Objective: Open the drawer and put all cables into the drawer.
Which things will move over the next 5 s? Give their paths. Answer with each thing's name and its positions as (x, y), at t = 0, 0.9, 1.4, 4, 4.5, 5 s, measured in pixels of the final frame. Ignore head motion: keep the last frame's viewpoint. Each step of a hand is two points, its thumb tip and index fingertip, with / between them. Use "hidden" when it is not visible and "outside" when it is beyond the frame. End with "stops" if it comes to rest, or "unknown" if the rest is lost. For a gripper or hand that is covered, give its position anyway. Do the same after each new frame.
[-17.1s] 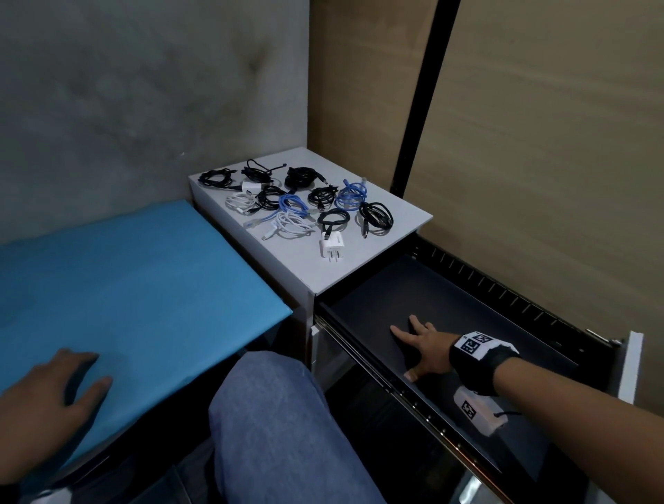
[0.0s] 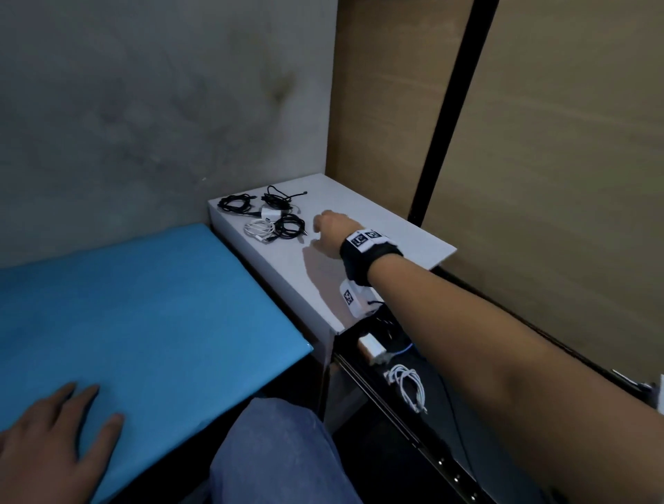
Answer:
black coiled USB cable: (289, 225) (318, 242) hidden hidden (519, 373) (519, 373)
left hand: (104, 433)/(88, 401) (116, 421)/(93, 396) unknown
right hand: (315, 239)/(318, 228) (335, 238)/(337, 236) unknown

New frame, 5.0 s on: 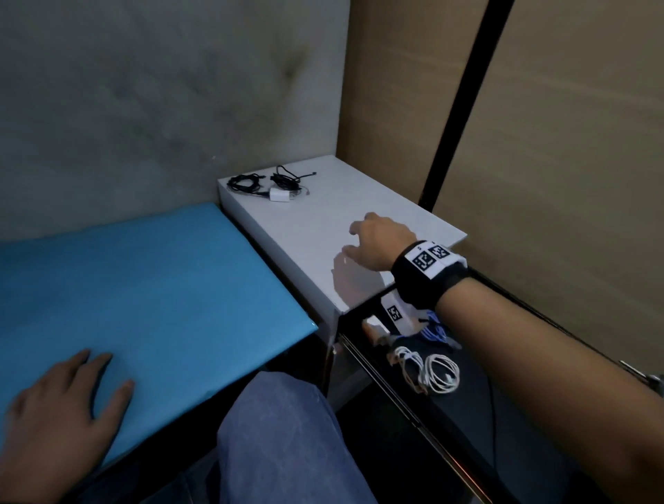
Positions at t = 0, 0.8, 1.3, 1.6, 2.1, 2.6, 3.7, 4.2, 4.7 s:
black cable with slim white charger: (251, 186) (251, 186) (251, 186) (251, 186) (251, 186) (251, 186) (235, 194) (315, 214) hidden
thin black coiled cable: (286, 180) (306, 177) (321, 175) hidden hidden hidden hidden (485, 365) (485, 365)
left hand: (118, 384)/(100, 359) (132, 381)/(115, 361) (128, 409)/(111, 385) unknown
right hand: (345, 245)/(354, 229) (280, 190)/(284, 191) (337, 183)/(316, 145) unknown

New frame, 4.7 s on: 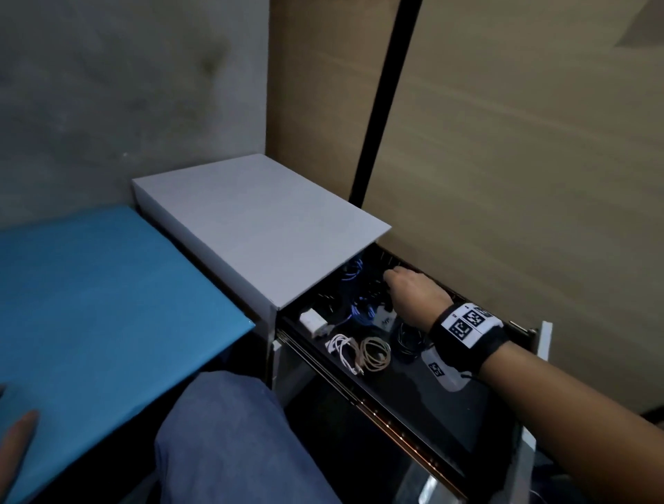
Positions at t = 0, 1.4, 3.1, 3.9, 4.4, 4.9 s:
white cabinet drawer with black interior: (410, 364) (410, 364) (358, 295) (340, 284) (338, 280) (344, 280)

